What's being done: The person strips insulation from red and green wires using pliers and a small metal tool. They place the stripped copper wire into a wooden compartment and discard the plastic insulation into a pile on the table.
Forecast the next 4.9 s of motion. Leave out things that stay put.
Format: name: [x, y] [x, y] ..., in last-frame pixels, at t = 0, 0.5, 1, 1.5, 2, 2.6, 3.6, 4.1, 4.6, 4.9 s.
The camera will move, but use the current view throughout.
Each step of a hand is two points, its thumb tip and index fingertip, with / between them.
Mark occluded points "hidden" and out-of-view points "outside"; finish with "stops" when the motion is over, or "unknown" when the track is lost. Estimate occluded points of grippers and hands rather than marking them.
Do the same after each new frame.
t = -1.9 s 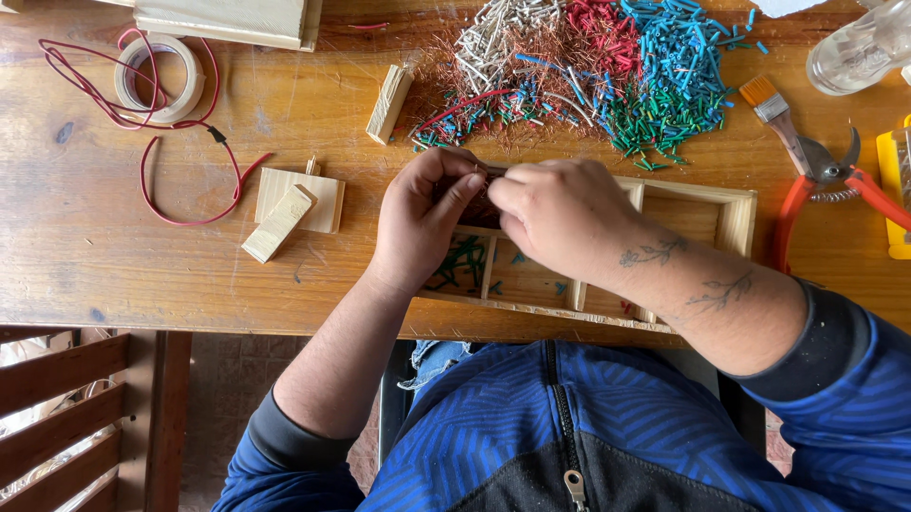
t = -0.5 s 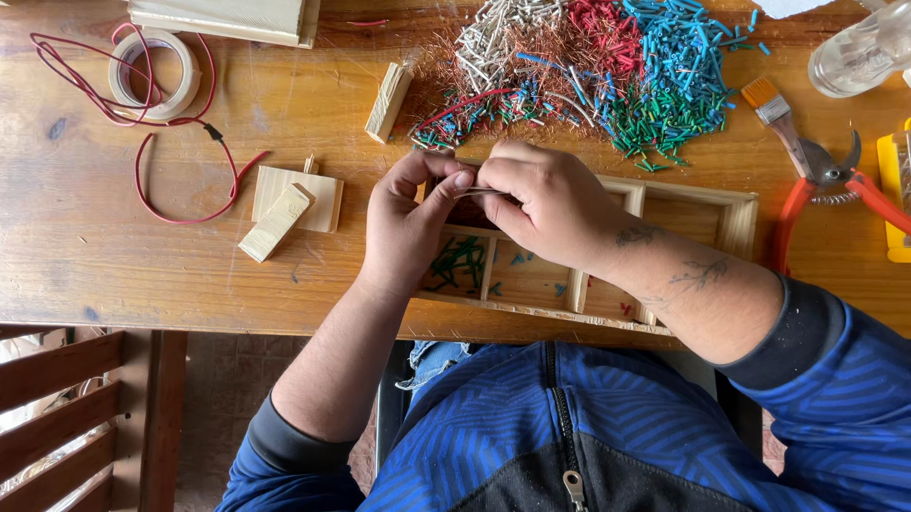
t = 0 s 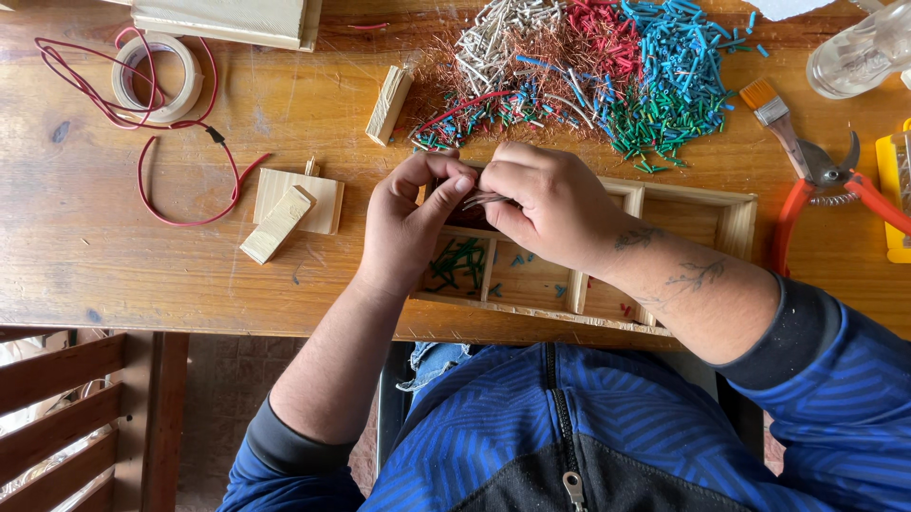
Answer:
metal tweezers: [485, 199] [487, 198] [493, 203] [492, 199] [502, 191] [502, 191] [503, 200] [506, 187] [582, 186] [617, 198]
left hand: [470, 176]/[469, 178] [467, 176]/[464, 177] [452, 161]/[449, 165] [464, 164]/[460, 170] [478, 174]/[476, 174] [479, 177]/[472, 179] [480, 173]/[477, 187] [469, 158]/[469, 174] [465, 155]/[474, 149] [476, 164]/[486, 154]
right hand: [485, 189]/[502, 205] [485, 191]/[503, 205] [483, 198]/[500, 205] [486, 195]/[504, 204] [490, 184]/[504, 201] [488, 185]/[502, 200] [487, 196]/[518, 206] [492, 180]/[515, 199] [566, 209]/[539, 213] [579, 213]/[569, 213]

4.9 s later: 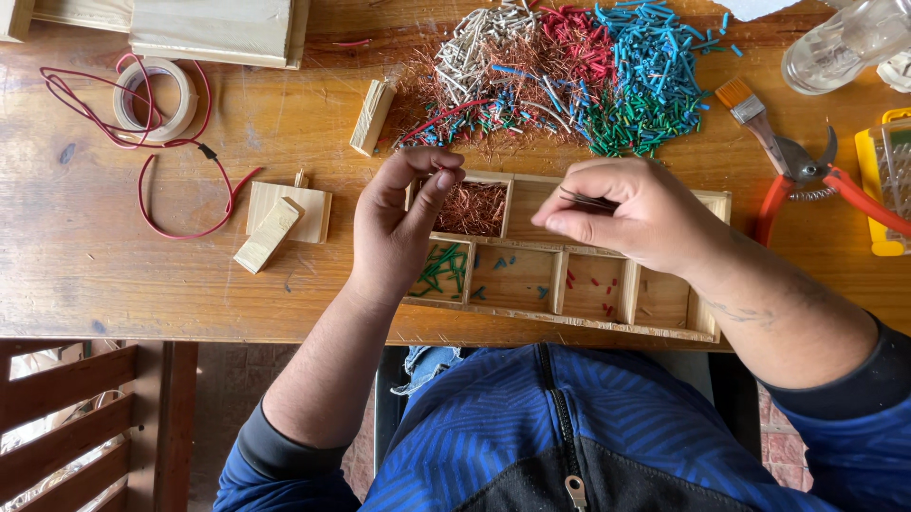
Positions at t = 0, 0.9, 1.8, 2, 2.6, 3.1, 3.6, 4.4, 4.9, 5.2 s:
metal tweezers: [587, 201] [690, 181] stops
orange-handled cutting pliers: [809, 175] [788, 204] [856, 153] [721, 197] [600, 225] [588, 224] [567, 267] [538, 265] stops
short red wire piece: hidden [511, 156] [501, 163] [482, 174] [512, 242] [515, 230] [474, 190] [481, 204] [479, 202] [477, 196]
left hand: [448, 173]/[458, 163] [506, 170]/[508, 146] [496, 171]/[488, 162] [475, 185]/[469, 171] [502, 241]/[489, 236] [511, 234]/[503, 223] [462, 188]/[463, 182] [468, 198]/[468, 201] [467, 197]/[470, 194] [465, 192]/[466, 182]
right hand: [549, 217]/[541, 217] [760, 182]/[792, 147] outside/[846, 150] [832, 248]/[680, 190] [679, 320]/[574, 214] [627, 339]/[551, 202] [618, 355]/[552, 254] [585, 342]/[535, 253] stops

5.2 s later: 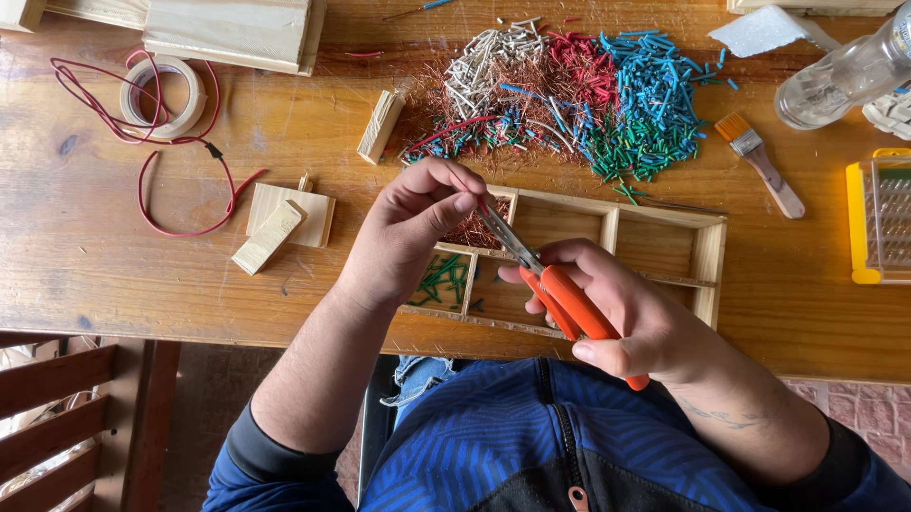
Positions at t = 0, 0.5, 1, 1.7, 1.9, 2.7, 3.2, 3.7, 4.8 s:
orange-handled cutting pliers: [541, 276] [537, 267] [541, 268] [540, 267] [540, 267] [536, 263] [535, 265] [537, 267] [528, 259]
left hand: [472, 203]/[473, 194] [474, 201]/[475, 197] [480, 200]/[479, 194] [478, 200]/[479, 197] [477, 199]/[478, 198] [476, 194]/[474, 196] [476, 192]/[476, 194] [477, 192]/[475, 196] [474, 182]/[469, 188]
right hand: [582, 352]/[535, 267] [575, 326]/[524, 255] [572, 327]/[534, 257] [572, 324]/[538, 264] [572, 324]/[540, 264] [572, 316]/[532, 271] [571, 316]/[529, 276] [570, 320]/[529, 279] [549, 302]/[532, 280]

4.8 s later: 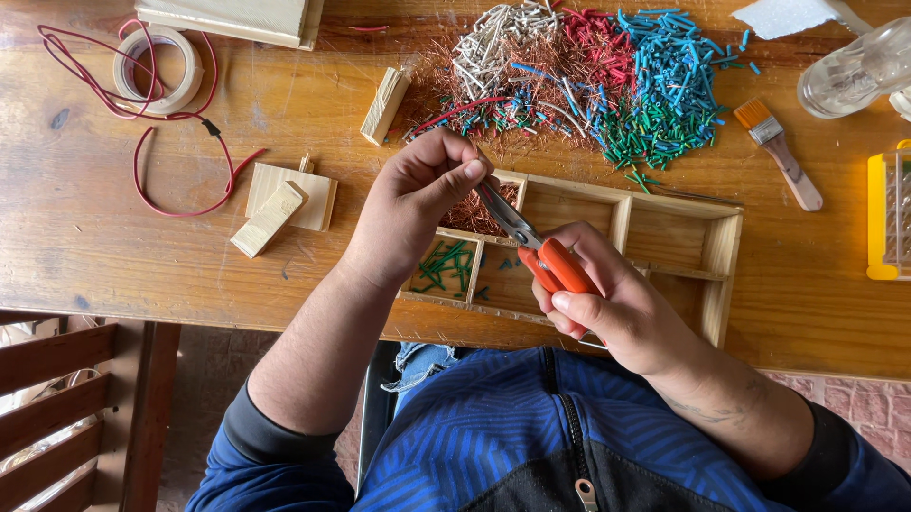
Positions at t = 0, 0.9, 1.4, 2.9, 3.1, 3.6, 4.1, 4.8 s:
metal tweezers: [700, 198] [700, 198] [700, 198] [680, 193] [567, 193] [506, 153] [495, 168] [506, 163]
orange-handled cutting pliers: [535, 249] [534, 253] [753, 231] [800, 251] stops
short red wire piece: [487, 179] [472, 174] hidden [460, 176] [456, 172] [458, 174] stops
left hand: [482, 166]/[476, 173] [462, 147]/[462, 154] [454, 167]/[453, 174] [447, 168]/[446, 163] [448, 169]/[446, 172] [448, 171]/[444, 169] [449, 171]/[443, 167] [449, 174]/[438, 176]
right hand: [556, 294]/[540, 271] [572, 303]/[530, 271] [745, 301]/[786, 205] [694, 201]/[692, 183] [599, 173]/[570, 178] [525, 156]/[518, 147] [489, 179]/[483, 172] [520, 165]/[509, 161]

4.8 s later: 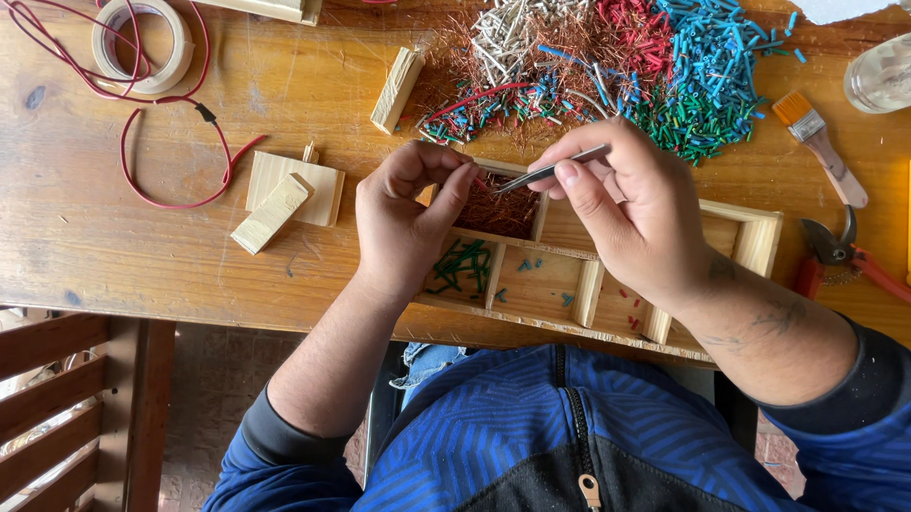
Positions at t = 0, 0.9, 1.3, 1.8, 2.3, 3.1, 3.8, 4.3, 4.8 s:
metal tweezers: [552, 169] [547, 206] [511, 220] [510, 210] [543, 174] [525, 177] [523, 170] [528, 171] [544, 170]
short red wire piece: [483, 178] [489, 195] [493, 194] [488, 189] [495, 187] [488, 183] hidden hidden hidden
left hand: [475, 171]/[463, 172] [480, 180]/[469, 190] [484, 184]/[469, 194] [476, 177]/[474, 188] [483, 180]/[473, 189] [478, 178]/[471, 178] [467, 173]/[461, 172] [470, 176]/[462, 171] [480, 185]/[473, 175]
right hand: [563, 169]/[549, 163] [546, 205]/[536, 198] [520, 237]/[508, 225] [532, 218]/[521, 210] [546, 172]/[540, 167] [526, 173]/[524, 166] [526, 170]/[522, 162] [531, 170]/[525, 166] [544, 166]/[539, 159]

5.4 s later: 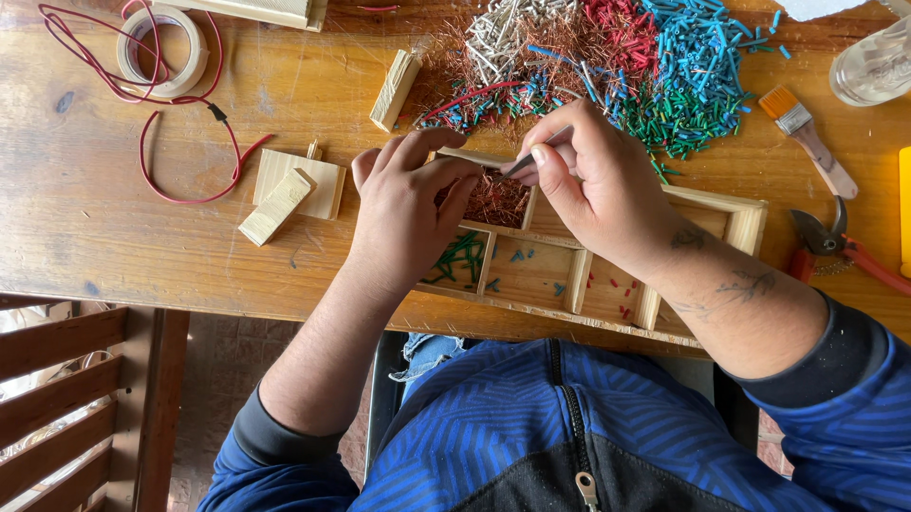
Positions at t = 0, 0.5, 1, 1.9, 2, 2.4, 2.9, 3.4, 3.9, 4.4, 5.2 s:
metal tweezers: [535, 155] [521, 173] [518, 179] [517, 176] [515, 176] [517, 175] [537, 169] [542, 167] [536, 171] [550, 169] [560, 191]
short red wire piece: hidden hidden hidden hidden hidden hidden hidden hidden [482, 183] [487, 180] [503, 191]
left hand: [476, 175]/[479, 175] [458, 162]/[459, 161] [445, 155]/[444, 154] [453, 166]/[455, 154] [453, 161]/[462, 156] [453, 177]/[438, 191] [481, 182]/[477, 185] [495, 185]/[487, 187] [478, 177]/[473, 182] [481, 178]/[479, 178] [492, 192]/[490, 188]
right hand: [539, 149]/[536, 145] [513, 182]/[508, 174] [524, 175]/[519, 168] [523, 167]/[515, 161] [523, 167]/[513, 163] [523, 168]/[523, 168] [540, 165]/[539, 158] [535, 174]/[528, 168] [537, 170]/[533, 165] [554, 166]/[555, 160] [562, 194]/[563, 188]

